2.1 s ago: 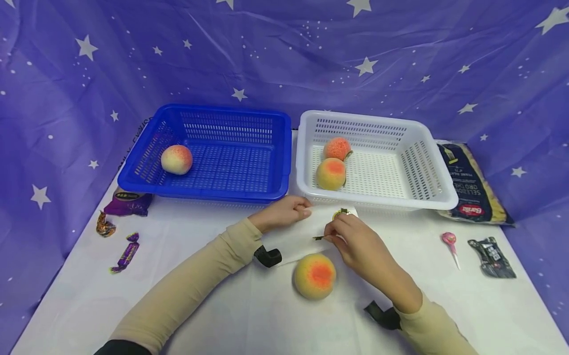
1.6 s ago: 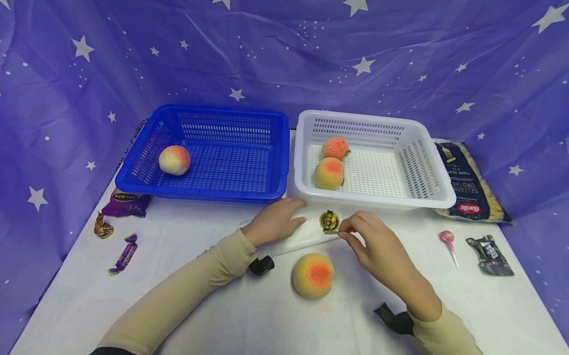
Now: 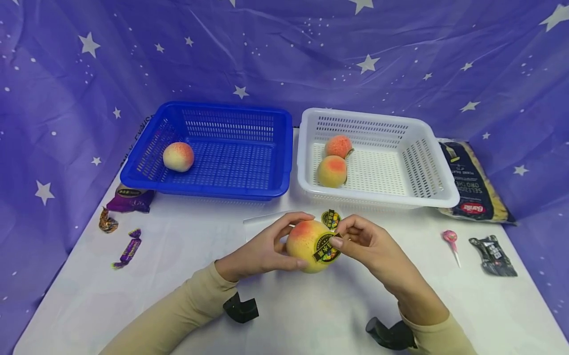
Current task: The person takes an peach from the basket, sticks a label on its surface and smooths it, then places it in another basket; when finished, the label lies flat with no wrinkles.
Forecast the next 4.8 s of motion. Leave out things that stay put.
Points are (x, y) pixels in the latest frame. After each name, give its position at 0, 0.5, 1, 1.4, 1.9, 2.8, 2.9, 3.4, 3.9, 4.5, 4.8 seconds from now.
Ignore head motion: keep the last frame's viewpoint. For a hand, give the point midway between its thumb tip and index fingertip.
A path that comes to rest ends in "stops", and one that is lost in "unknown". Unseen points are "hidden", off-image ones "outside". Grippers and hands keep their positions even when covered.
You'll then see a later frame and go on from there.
large yellow peach with red blush: (309, 246) (311, 250) (310, 253) (309, 252) (308, 236) (373, 164) (374, 166) (365, 179) stops
round black and yellow label: (327, 248) (324, 251) (314, 250) (314, 247) (315, 228) hidden hidden hidden hidden hidden hidden
left hand: (312, 243) (314, 246) (317, 236) (314, 232) (318, 232) (385, 164) (386, 167) (379, 174) (383, 179) (323, 194) (245, 212)
right hand: (338, 243) (335, 242) (324, 246) (326, 243) (430, 188) (436, 189) (436, 189) (436, 190) (439, 189) (442, 189) (440, 183)

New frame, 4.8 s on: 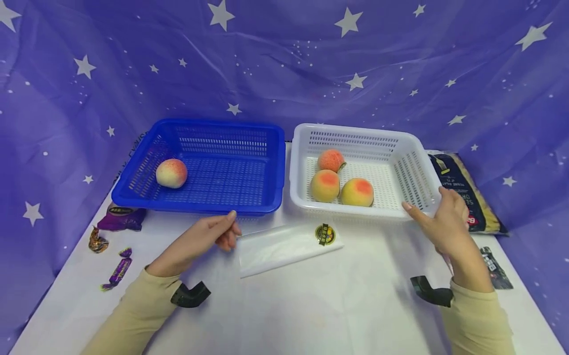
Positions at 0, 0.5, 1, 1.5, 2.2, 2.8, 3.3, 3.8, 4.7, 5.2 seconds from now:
speckled pink and cream peach: (172, 174) (172, 174) (172, 174) (169, 177) (176, 163) (277, 205) (312, 280) stops
left hand: (238, 227) (221, 215) (222, 215) (221, 216) (221, 216) (221, 215) (226, 225) (281, 245) (309, 229) (325, 231)
right hand: (429, 195) (284, 170) (173, 156) (164, 172) (174, 163) (273, 209) (313, 285) (308, 282) (336, 245) (333, 243)

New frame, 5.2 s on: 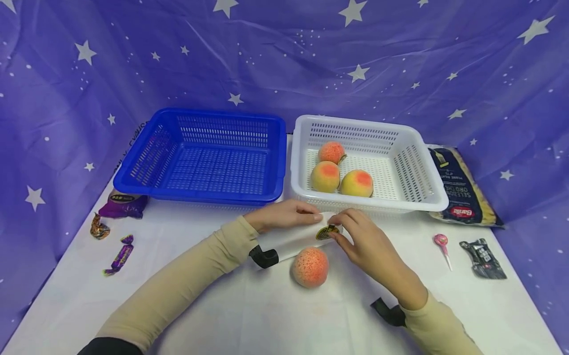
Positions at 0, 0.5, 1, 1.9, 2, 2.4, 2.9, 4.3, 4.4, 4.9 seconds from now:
speckled pink and cream peach: (309, 267) (309, 267) (309, 267) (309, 267) (311, 265) (312, 262) (312, 245) (311, 248) (310, 248) (319, 220)
round black and yellow label: (327, 232) (320, 236) (320, 236) (341, 231) (342, 232) (347, 229) (332, 254) (317, 246) (316, 243) (328, 214)
glossy white label backing sheet: (288, 240) (287, 242) (285, 250) (274, 237) stops
left hand: (325, 221) (319, 224) (312, 218) (318, 246) (322, 263) (324, 266) (316, 247) (320, 233) (319, 234) (328, 219)
right hand: (333, 232) (331, 238) (335, 242) (356, 237) (357, 237) (363, 236) (347, 248) (341, 236) (365, 220) (435, 184)

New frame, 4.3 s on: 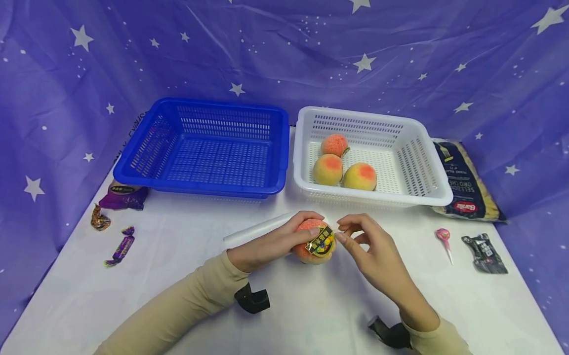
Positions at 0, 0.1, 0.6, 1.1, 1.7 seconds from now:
speckled pink and cream peach: (314, 243) (313, 243) (323, 214) (365, 133) hidden
round black and yellow label: (320, 241) (319, 238) (333, 209) (375, 133) hidden
left hand: (323, 228) (323, 229) (332, 213) (372, 135) unknown
right hand: (345, 231) (370, 216) (441, 179) (437, 177) unknown

